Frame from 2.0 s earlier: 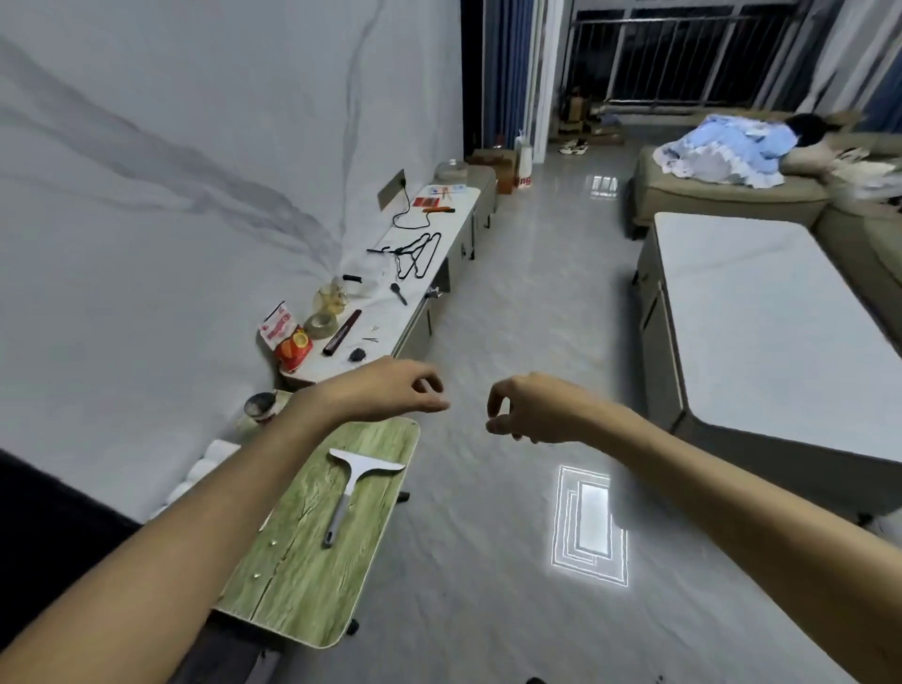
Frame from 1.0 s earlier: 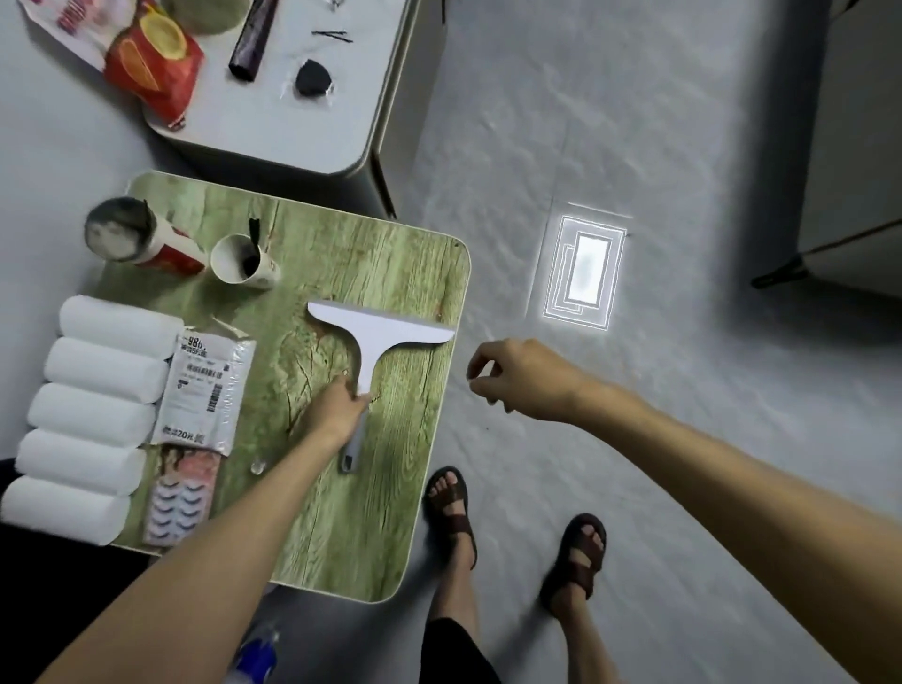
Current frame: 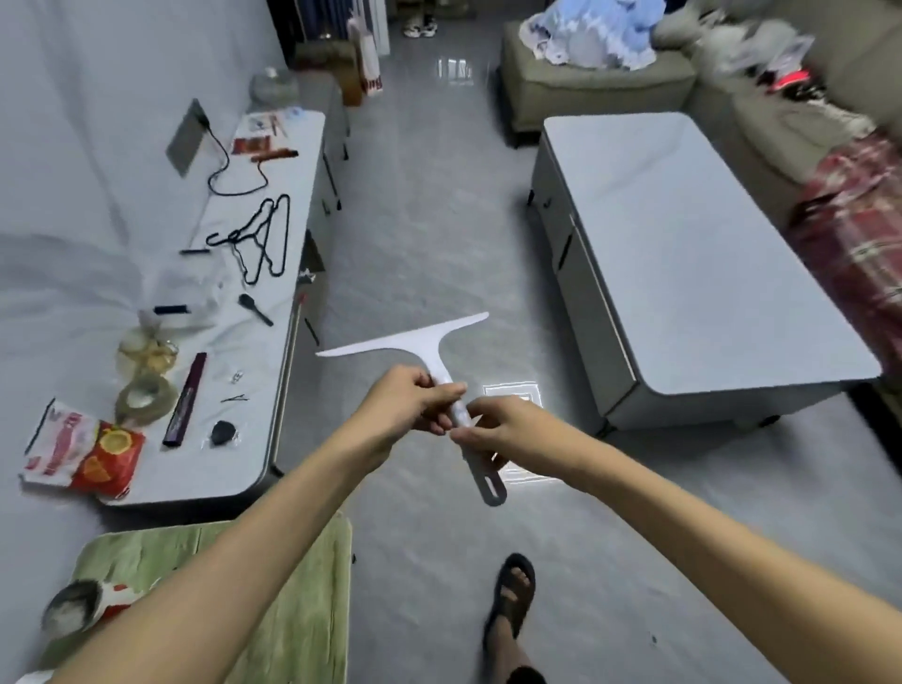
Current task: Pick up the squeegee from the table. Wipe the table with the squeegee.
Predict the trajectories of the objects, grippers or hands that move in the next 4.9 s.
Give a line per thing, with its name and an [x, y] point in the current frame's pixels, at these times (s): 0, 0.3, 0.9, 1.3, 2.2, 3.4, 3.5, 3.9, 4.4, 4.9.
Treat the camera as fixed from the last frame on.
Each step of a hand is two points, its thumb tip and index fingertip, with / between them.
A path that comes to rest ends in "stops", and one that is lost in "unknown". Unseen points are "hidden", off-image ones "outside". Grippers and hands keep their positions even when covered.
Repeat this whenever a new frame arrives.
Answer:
white squeegee with gray handle: [435, 367] [548, 237] [617, 122] [628, 88] [659, 41] [695, 108] [689, 110] [685, 110] [686, 115] [695, 101]
left hand: [469, 384]/[457, 397] [572, 233]/[562, 247] [590, 66]/[582, 74] [606, 24]/[602, 32] [624, 3]/[633, 9] [628, 121]/[630, 120] [629, 120]/[630, 120] [628, 117]/[628, 120] stops
right hand: [457, 425]/[464, 429] [582, 263]/[583, 273] [640, 111]/[647, 127] [643, 61]/[648, 90] [665, 28]/[661, 33] [690, 108]/[694, 110] [684, 108]/[689, 109] [682, 105]/[683, 108] [680, 112]/[679, 116] [689, 99]/[688, 99]

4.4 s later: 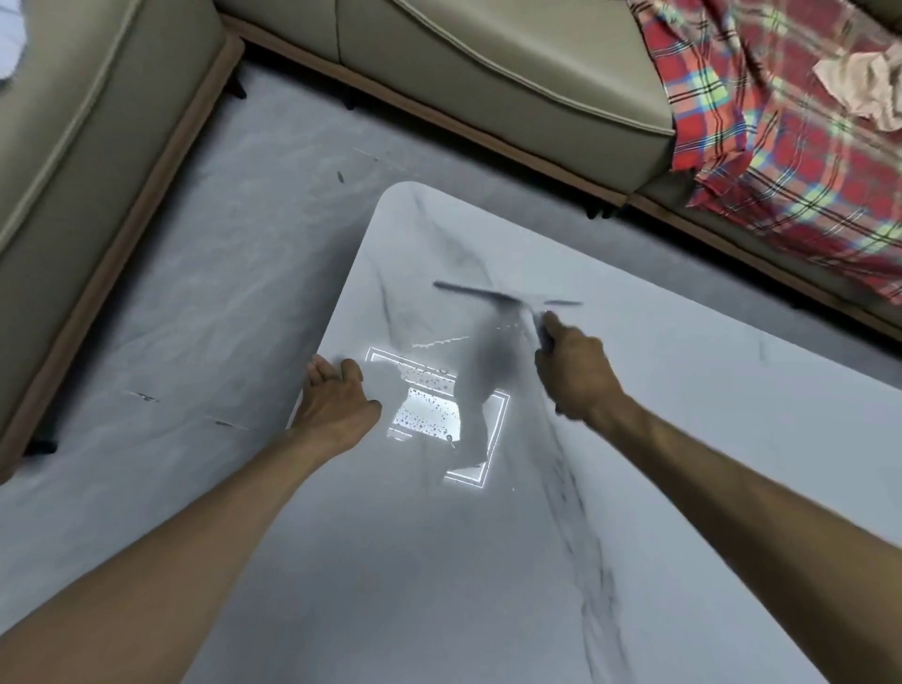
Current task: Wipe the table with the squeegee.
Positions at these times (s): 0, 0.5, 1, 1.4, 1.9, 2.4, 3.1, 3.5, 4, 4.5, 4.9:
white squeegee with gray handle: [533, 307] [480, 217] [483, 367] [508, 277] [393, 346] [449, 388] [497, 464] [279, 635] [419, 552] outside [352, 649]
left hand: [363, 403]/[350, 379] [361, 404]/[351, 380] [328, 406]/[320, 385] [284, 411]/[288, 418] [294, 451]/[288, 416] [268, 448]/[273, 433] [290, 506]/[275, 494] [152, 607]/[180, 598] [254, 619]/[232, 585] [128, 659]/[162, 647] [181, 680]/[172, 633]
right hand: [556, 361]/[539, 345] [484, 245]/[479, 246] [537, 420]/[512, 375] [516, 301]/[516, 306] [432, 390]/[412, 344] [483, 422]/[458, 379] [552, 494]/[518, 455] [333, 620]/[293, 594] [480, 561]/[448, 532] outside/[269, 662] [404, 642]/[363, 620]

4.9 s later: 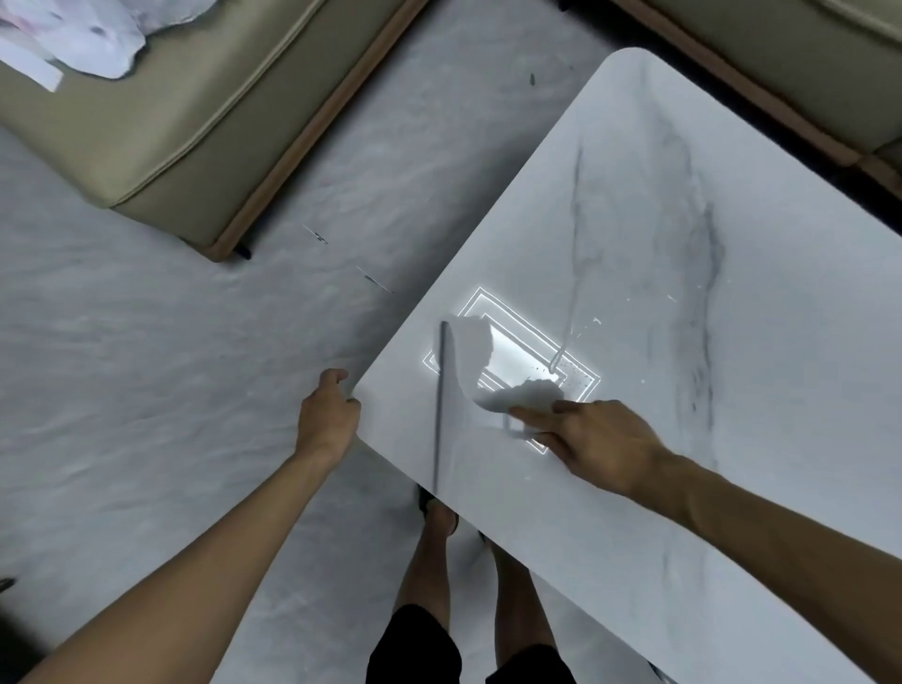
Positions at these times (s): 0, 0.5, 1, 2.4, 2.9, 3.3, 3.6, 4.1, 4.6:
white squeegee with gray handle: [488, 419] [398, 453] [561, 454] [620, 474] [464, 410] [660, 380] [775, 379] [814, 152] [785, 349]
left hand: [345, 401]/[342, 371] [304, 394]/[321, 396] [402, 426]/[405, 394] [406, 396]/[403, 382] [371, 343]/[370, 341] [506, 368]/[501, 344] [560, 375]/[559, 348] [563, 350]/[557, 332] [568, 352]/[564, 331]
right hand: [535, 429]/[502, 402] [446, 458]/[417, 433] [624, 472]/[592, 447] [684, 489]/[648, 465] [515, 402]/[482, 384] [730, 410]/[699, 377] [837, 423]/[810, 389] [807, 186]/[795, 188] [841, 401]/[817, 365]

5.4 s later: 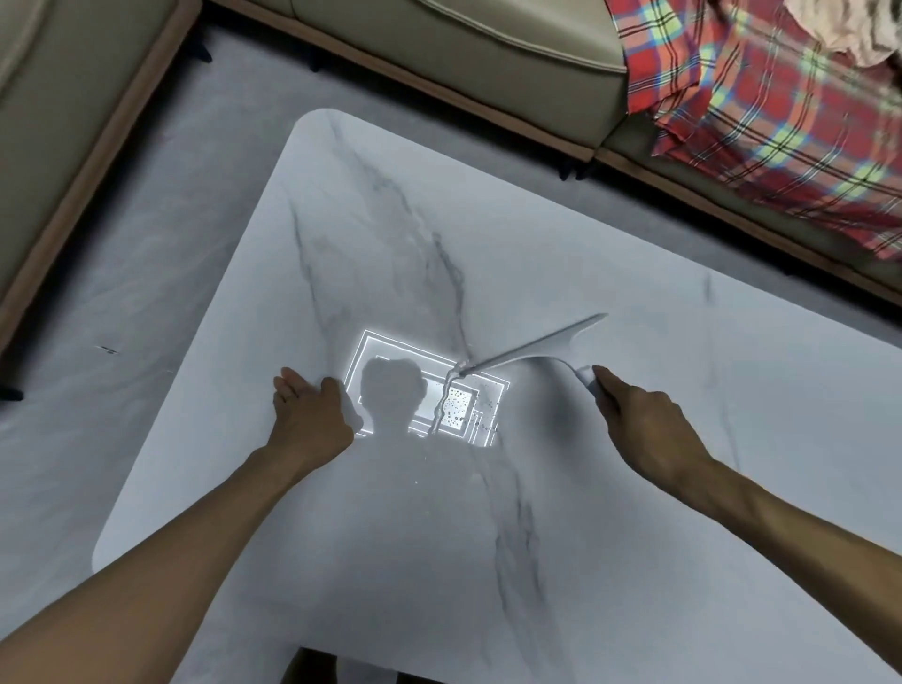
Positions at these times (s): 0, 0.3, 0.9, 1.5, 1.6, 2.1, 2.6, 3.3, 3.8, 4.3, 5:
white squeegee with gray handle: [572, 360] [628, 236] [617, 375] [540, 254] [506, 309] [638, 399] [552, 231] [573, 496] [354, 663] [437, 597] [456, 660]
left hand: [326, 417]/[321, 393] [344, 431]/[353, 414] [397, 428]/[387, 390] [392, 430]/[385, 394] [393, 429]/[385, 392] [368, 446]/[377, 432] [349, 467]/[351, 451] [345, 518]/[341, 501] [236, 570]/[248, 571] [327, 605]/[333, 589] [325, 593]/[333, 568]
right hand: [597, 389]/[590, 383] [635, 249]/[636, 271] [639, 398]/[634, 379] [546, 295]/[548, 273] [538, 346]/[529, 313] [675, 413]/[661, 395] [551, 263]/[553, 253] [624, 544]/[604, 504] [411, 675]/[382, 630] [500, 607]/[471, 573] [509, 673]/[480, 633]

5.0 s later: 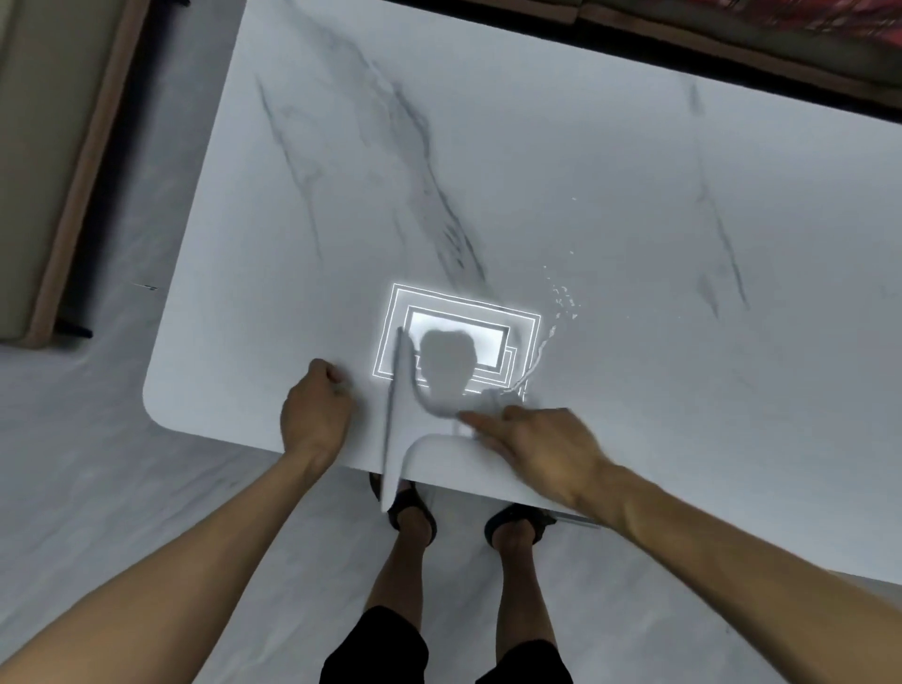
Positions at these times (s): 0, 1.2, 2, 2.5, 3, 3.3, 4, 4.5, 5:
white squeegee with gray handle: [438, 424] [282, 453] [435, 415] [650, 421] [609, 485] [576, 501] [726, 451] [657, 484] [764, 356]
left hand: [325, 393]/[332, 378] [227, 438]/[226, 423] [336, 441]/[343, 424] [494, 462]/[486, 439] [485, 455]/[479, 439] [500, 490]/[504, 480] [536, 486]/[522, 462] [524, 492]/[515, 473] [561, 408]/[550, 418]
right hand: [486, 431]/[460, 405] [335, 451]/[304, 430] [479, 423]/[454, 400] [714, 430]/[676, 403] [656, 489]/[621, 464] [638, 495]/[599, 479] [796, 448]/[744, 428] [713, 472]/[678, 459] [834, 366]/[790, 345]

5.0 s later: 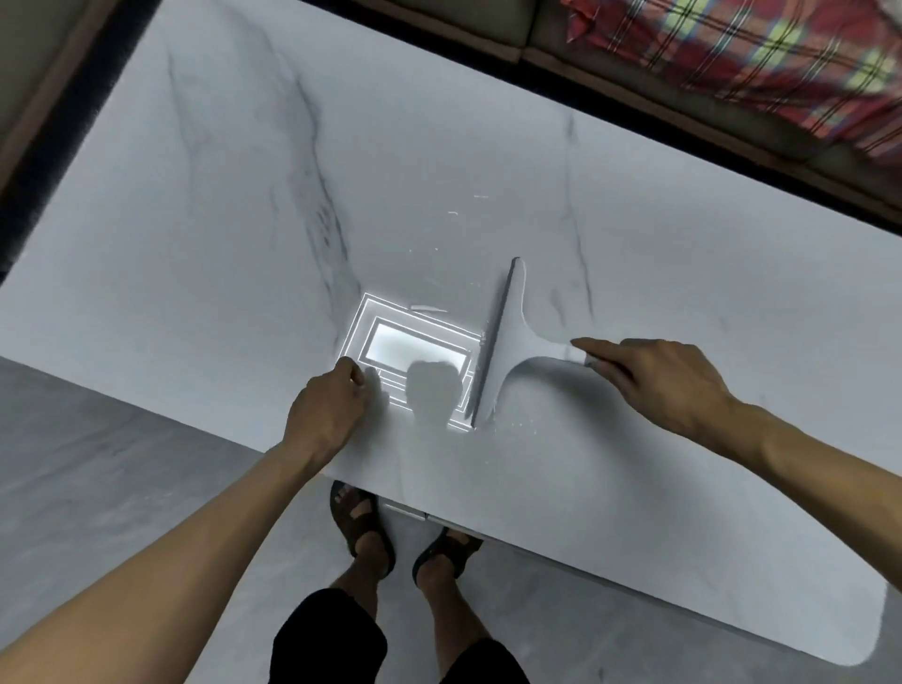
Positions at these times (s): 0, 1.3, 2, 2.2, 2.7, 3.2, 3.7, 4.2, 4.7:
white squeegee with gray handle: [547, 348] [562, 193] [562, 177] [585, 223] [504, 68] [512, 221] [513, 86] [431, 236] [544, 263]
left hand: [364, 377]/[357, 387] [384, 252]/[382, 240] [375, 253]/[380, 244] [374, 253]/[379, 243] [381, 261]/[381, 244] [378, 263]/[378, 256] [326, 280]/[332, 278] [315, 299]/[325, 293] [357, 293]/[368, 286]
right hand: [594, 360]/[574, 342] [586, 205]/[581, 212] [575, 207]/[578, 196] [602, 240]/[602, 248] [505, 101]/[509, 98] [547, 256]/[538, 229] [514, 116]/[513, 122] [471, 262]/[455, 238] [588, 283]/[561, 258]

